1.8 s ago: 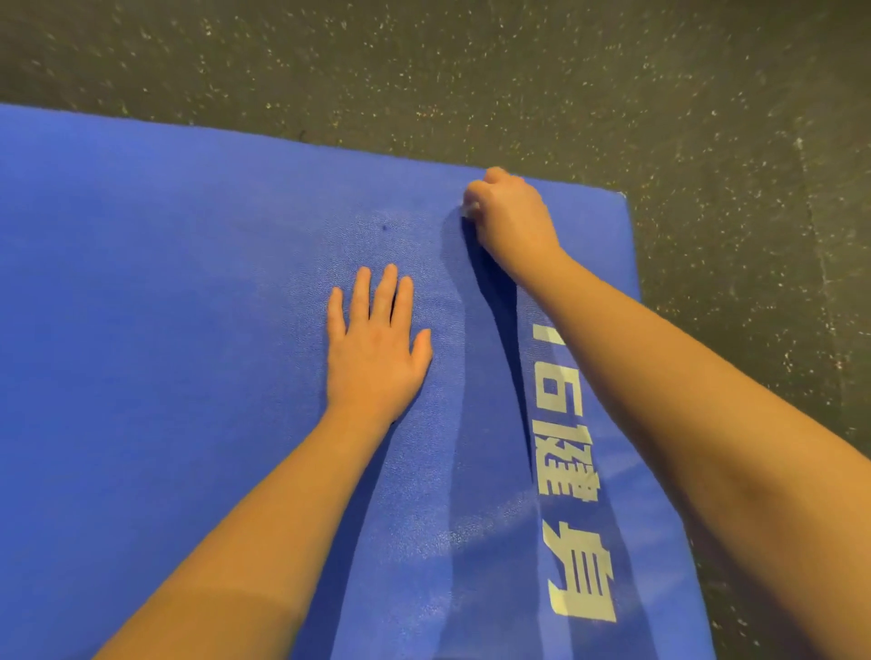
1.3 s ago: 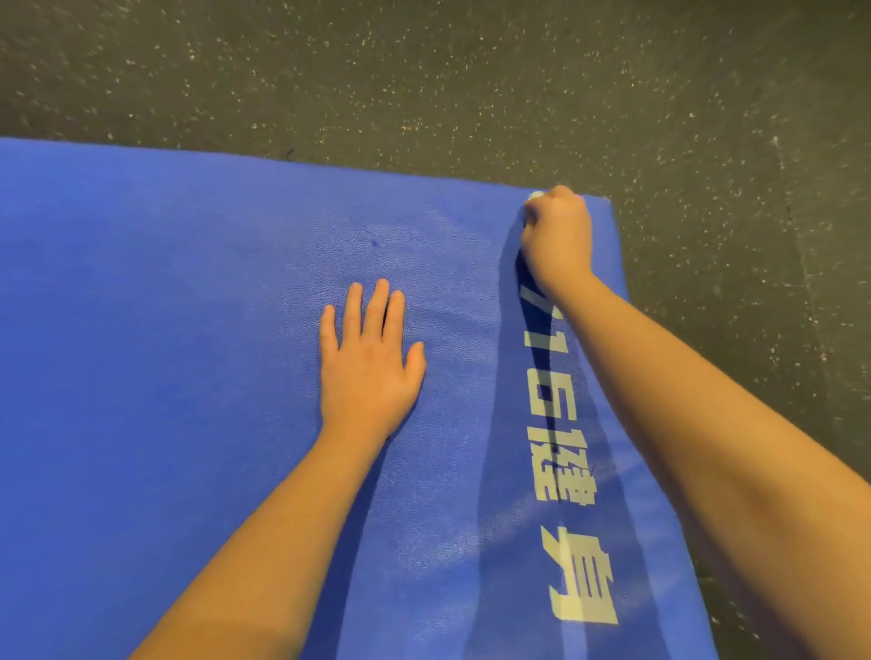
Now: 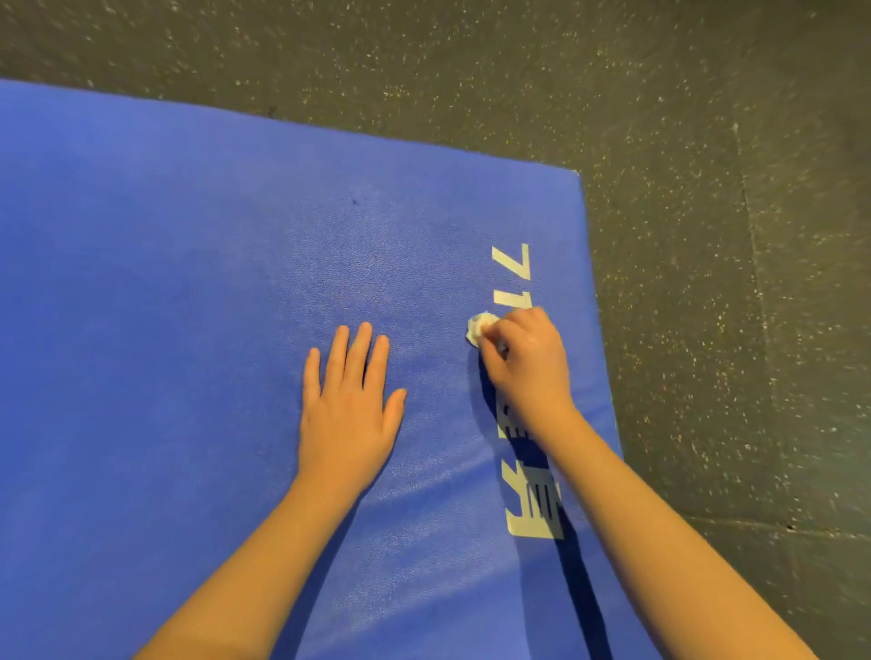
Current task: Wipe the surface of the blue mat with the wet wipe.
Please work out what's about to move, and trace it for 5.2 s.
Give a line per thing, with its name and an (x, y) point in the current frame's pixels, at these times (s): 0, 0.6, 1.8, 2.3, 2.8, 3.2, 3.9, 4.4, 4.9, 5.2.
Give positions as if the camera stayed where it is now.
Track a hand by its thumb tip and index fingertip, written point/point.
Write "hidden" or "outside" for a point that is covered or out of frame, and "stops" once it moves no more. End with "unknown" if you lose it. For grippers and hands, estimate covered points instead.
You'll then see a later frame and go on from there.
crumpled white wet wipe: (480, 328) (460, 418) (449, 583) (502, 645) outside outside outside (631, 624) (577, 519) (556, 474)
left hand: (396, 387)/(373, 344) (395, 439)/(372, 393) (402, 545)/(373, 494) (420, 596)/(375, 519) (416, 579)/(376, 511) (414, 576)/(376, 508) (491, 577)/(459, 505) (512, 625)/(461, 510) (506, 613)/(459, 514) (489, 596)/(448, 541)
right hand: (490, 338)/(493, 348) (461, 426)/(468, 436) (461, 593)/(470, 606) (509, 655)/outside outside outside outside (643, 635)/(642, 647) (583, 528)/(582, 526) (565, 489)/(558, 489)

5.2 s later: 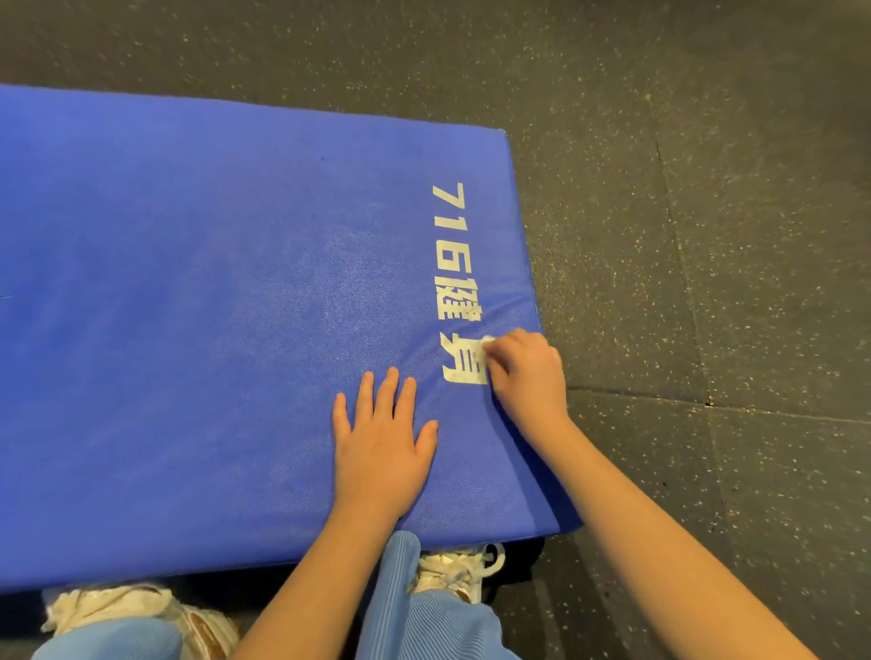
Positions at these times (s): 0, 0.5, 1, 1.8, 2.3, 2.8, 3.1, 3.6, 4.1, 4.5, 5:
crumpled white wet wipe: (486, 347) (494, 318) (447, 315) (462, 285) (490, 254) (463, 229) (506, 226) (441, 213) (469, 199) (490, 177) (499, 137)
left hand: (428, 428)/(402, 406) (408, 383)/(384, 360) (406, 383)/(383, 358) (397, 339)/(375, 316) (397, 322)/(372, 301) (388, 304)/(365, 283) (390, 267)/(370, 248) (388, 270)/(369, 249) (394, 205)/(378, 181) stops
right hand: (494, 358)/(489, 360) (501, 332)/(496, 337) (455, 326)/(460, 334) (471, 292)/(479, 299) (494, 253)/(498, 259) (468, 235)/(469, 239) (513, 227)/(514, 231) (444, 220)/(443, 223) (475, 206)/(475, 213) (496, 182)/(496, 186) (513, 138)/(510, 141)

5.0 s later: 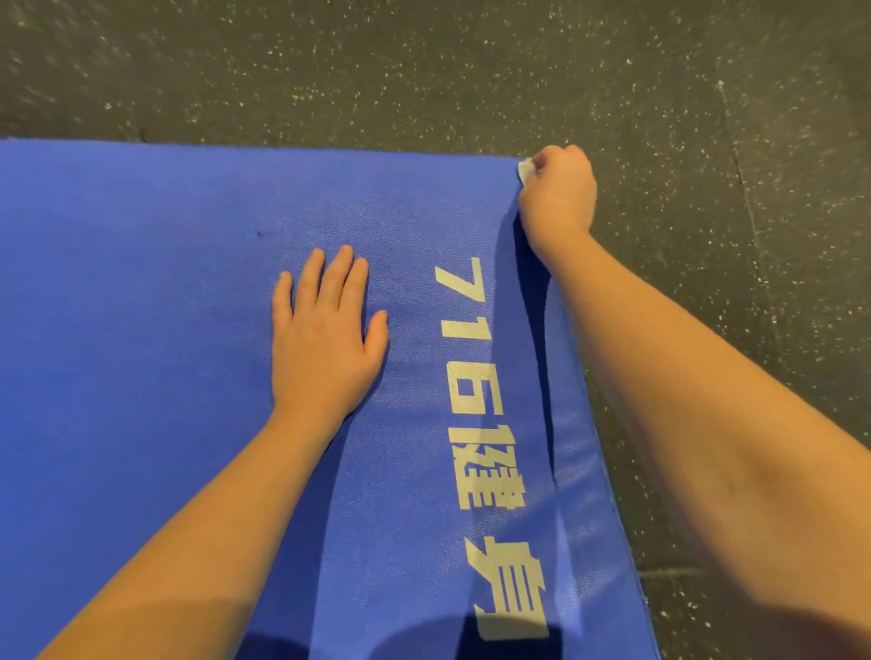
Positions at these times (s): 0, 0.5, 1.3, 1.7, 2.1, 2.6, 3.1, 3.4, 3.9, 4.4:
crumpled white wet wipe: (527, 170) (392, 171) (429, 273) (420, 330) (416, 376) (473, 396) (460, 471) (477, 531) outside outside
left hand: (375, 308)/(351, 263) (375, 308)/(351, 265) (367, 309)/(347, 271) (348, 390)/(328, 342) (346, 390)/(328, 341) (347, 389)/(330, 340) (345, 456)/(323, 403) (340, 576)/(319, 511) (348, 629)/(344, 533) outside
right hand: (548, 174)/(542, 175) (403, 177)/(397, 181) (443, 281)/(448, 279) (430, 336)/(441, 341) (430, 378)/(437, 385) (485, 398)/(491, 410) (462, 486)/(466, 493) (491, 534)/(489, 540) outside outside

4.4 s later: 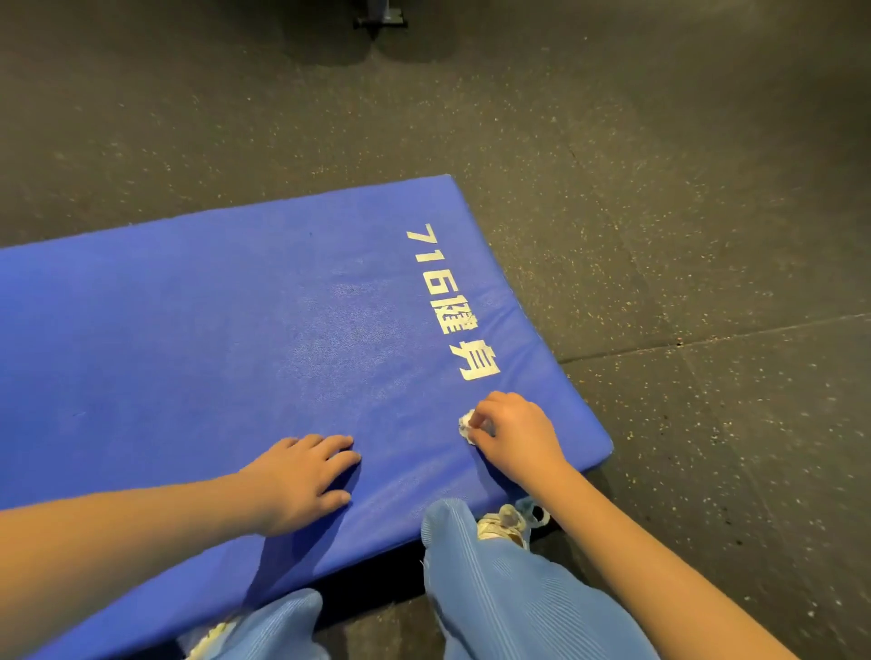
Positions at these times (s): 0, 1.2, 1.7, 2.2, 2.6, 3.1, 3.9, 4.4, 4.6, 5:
crumpled white wet wipe: (468, 426) (402, 470) (387, 424) (373, 391) (372, 380) (341, 392) (328, 337) (318, 294) (310, 293) (309, 283)
left hand: (360, 490)/(358, 452) (345, 497)/(353, 462) (345, 499)/(351, 464) (347, 498)/(351, 462) (308, 436)/(305, 410) (310, 437)/(307, 410) (288, 391)/(279, 367) (280, 367)/(278, 361) (255, 313)/(242, 304) (247, 310)/(241, 297)
right hand: (470, 421)/(473, 422) (405, 475)/(408, 476) (392, 420)/(398, 425) (379, 390)/(380, 397) (377, 379)/(379, 385) (347, 404)/(352, 404) (335, 346)/(344, 343) (321, 293)/(331, 291) (313, 295)/(323, 293) (310, 281)/(318, 279)

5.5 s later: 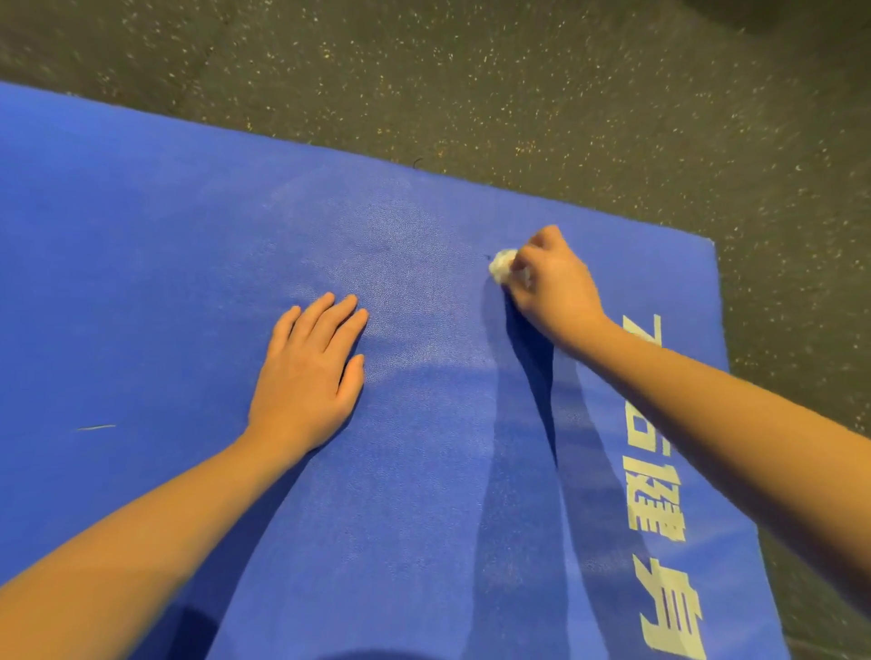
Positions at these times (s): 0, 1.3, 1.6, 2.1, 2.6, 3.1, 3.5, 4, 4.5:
crumpled white wet wipe: (505, 267) (419, 188) (414, 169) (400, 240) (446, 246) (395, 343) (394, 378) (411, 403) (372, 525)
left hand: (358, 352)/(356, 315) (347, 351)/(356, 313) (346, 350)/(356, 313) (345, 349)/(355, 313) (349, 377)/(344, 329) (347, 394)/(330, 341) (328, 455)/(317, 396) (302, 508)/(287, 455) (285, 571)/(280, 486)
right hand: (509, 273)/(522, 276) (435, 190)/(441, 197) (428, 178)/(424, 164) (411, 248)/(420, 260) (455, 247)/(462, 260) (403, 358)/(415, 359) (398, 390)/(411, 389) (414, 415)/(414, 415) (388, 537)/(391, 550)

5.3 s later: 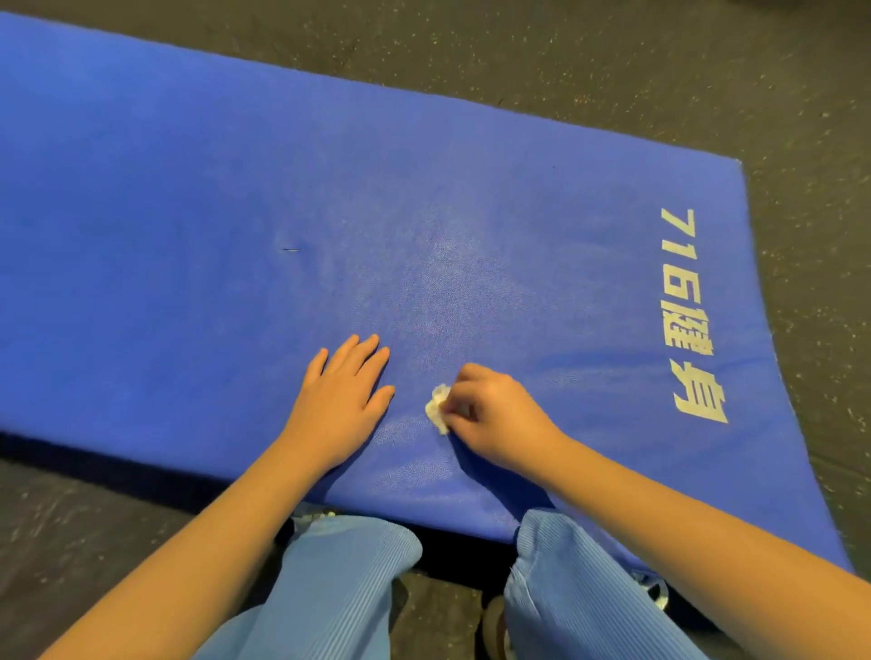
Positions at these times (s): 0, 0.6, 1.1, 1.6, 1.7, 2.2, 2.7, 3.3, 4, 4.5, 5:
crumpled white wet wipe: (438, 408) (441, 411) (401, 450) (426, 425) (457, 415) (610, 454) (567, 458) (531, 467) (520, 418) (558, 353) (529, 330)
blue gym mat with white lettering: (388, 299) (388, 299) (388, 299) (367, 281) (382, 275) (433, 291) (439, 301) stops
left hand: (395, 379)/(384, 340) (383, 383)/(380, 349) (274, 515)/(295, 398) (297, 459)/(313, 384) (320, 449)/(331, 382) (451, 488)/(449, 420) (440, 439)/(441, 384) (433, 437)/(435, 391) (434, 432)/(430, 401) (430, 402)/(422, 361) (435, 370)/(426, 347)
right hand: (450, 411)/(449, 427) (452, 416)/(451, 423) (403, 564)/(413, 476) (470, 486)/(447, 450) (499, 474)/(474, 440) (643, 515)/(604, 471) (577, 461)/(575, 458) (527, 480)/(534, 485) (524, 435)/(537, 445) (566, 355)/(568, 368) (534, 341)/(539, 350)

